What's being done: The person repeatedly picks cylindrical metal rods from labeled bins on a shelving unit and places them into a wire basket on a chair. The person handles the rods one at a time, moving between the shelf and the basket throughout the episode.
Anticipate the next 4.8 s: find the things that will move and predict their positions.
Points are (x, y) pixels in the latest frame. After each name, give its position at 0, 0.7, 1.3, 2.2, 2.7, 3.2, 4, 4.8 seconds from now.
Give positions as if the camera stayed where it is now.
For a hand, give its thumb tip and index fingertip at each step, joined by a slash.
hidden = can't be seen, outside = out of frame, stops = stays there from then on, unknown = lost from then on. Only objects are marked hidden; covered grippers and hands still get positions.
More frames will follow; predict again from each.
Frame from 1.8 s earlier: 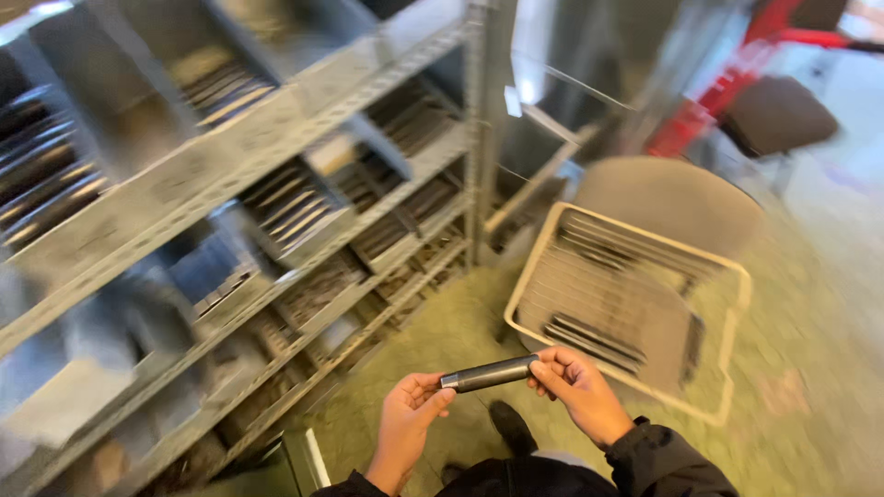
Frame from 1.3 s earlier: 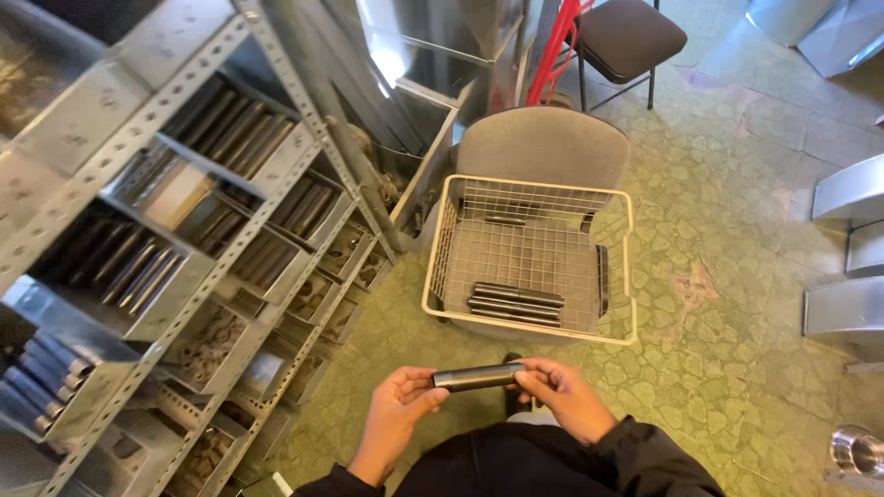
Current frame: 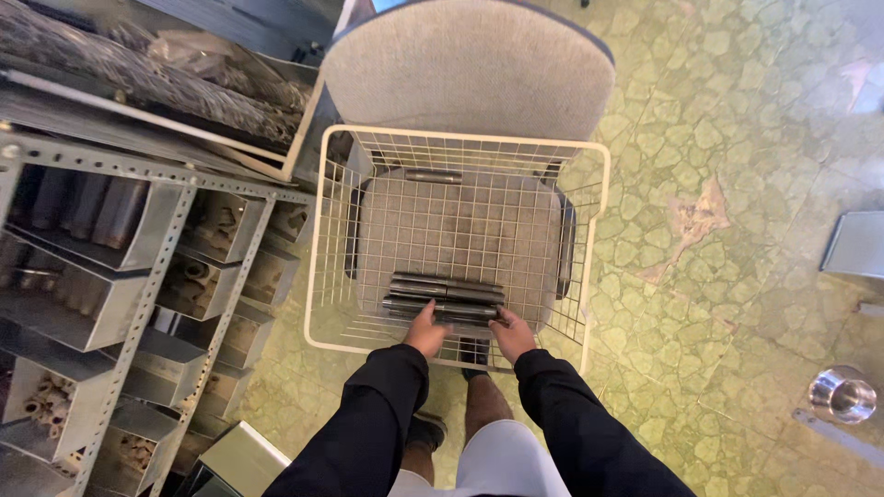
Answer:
left hand: (454, 326)/(433, 302) (460, 324)/(447, 295) (429, 334)/(417, 308) outside/(223, 475) outside outside outside outside
right hand: (487, 319)/(496, 308) (495, 320)/(505, 304) (507, 315)/(516, 302) (314, 353)/(306, 326) outside outside outside outside

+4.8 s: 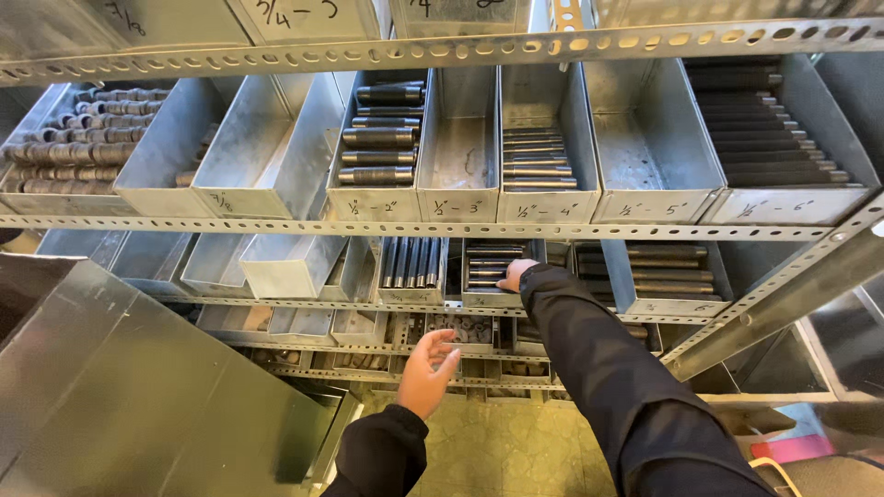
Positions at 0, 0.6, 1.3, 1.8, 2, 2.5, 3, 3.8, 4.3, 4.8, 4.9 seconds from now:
dark threaded metal rod: hidden (493, 282) (494, 276) (515, 305) (493, 352) (440, 469) outside outside outside outside outside
left hand: (458, 350)/(454, 332) (459, 366)/(454, 346) (453, 373)/(447, 354) (456, 368)/(450, 346) (452, 362)/(439, 331) (395, 463)/(406, 436) outside outside outside outside outside
right hand: (495, 283)/(514, 286) (507, 286)/(523, 280) (507, 269)/(513, 273) (544, 311)/(542, 317) (525, 360)/(519, 355) outside/(487, 459) outside outside outside outside outside

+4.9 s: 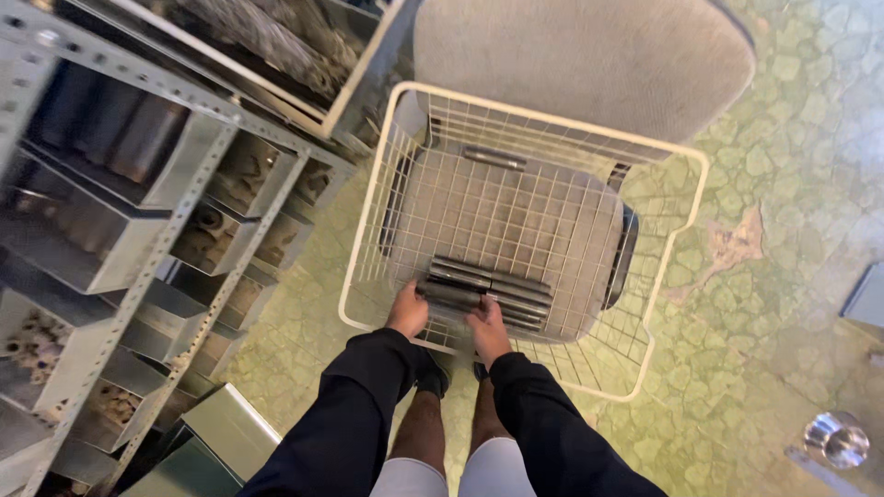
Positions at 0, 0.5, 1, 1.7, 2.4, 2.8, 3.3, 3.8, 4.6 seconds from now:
left hand: (424, 300)/(417, 282) (424, 291)/(421, 276) (419, 303)/(403, 283) outside/(281, 471) outside outside outside outside outside
right hand: (466, 316)/(484, 298) (459, 311)/(480, 296) (492, 338)/(504, 319) (399, 385)/(388, 353) outside outside outside outside outside

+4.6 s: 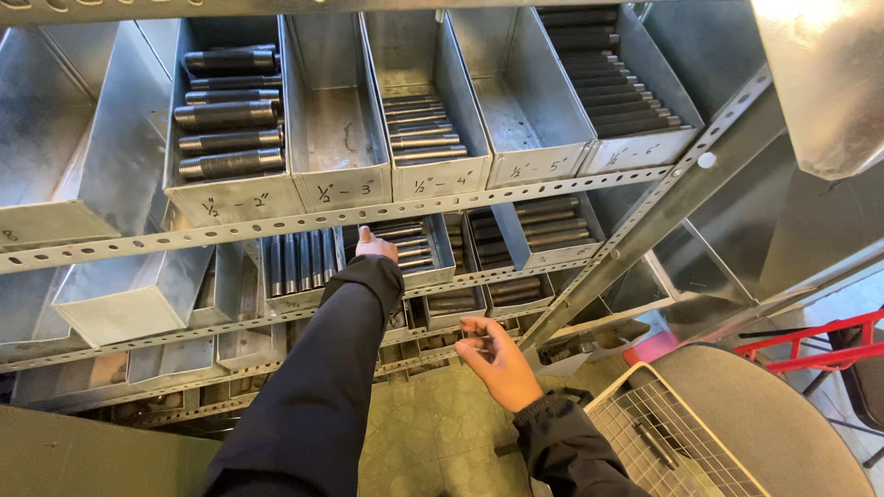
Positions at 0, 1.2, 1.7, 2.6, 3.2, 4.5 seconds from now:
dark threaded metal rod: (405, 261) (402, 252) (399, 249) (404, 340) (426, 469) outside
left hand: (386, 262)/(382, 260) (410, 266)/(397, 259) (391, 252)/(380, 245) (379, 360)/(371, 342) (373, 489)/(382, 444) outside
right hand: (461, 346)/(462, 319) (461, 342)/(464, 317) (451, 338)/(457, 312) (447, 331)/(446, 313) (478, 488)/(483, 445) outside

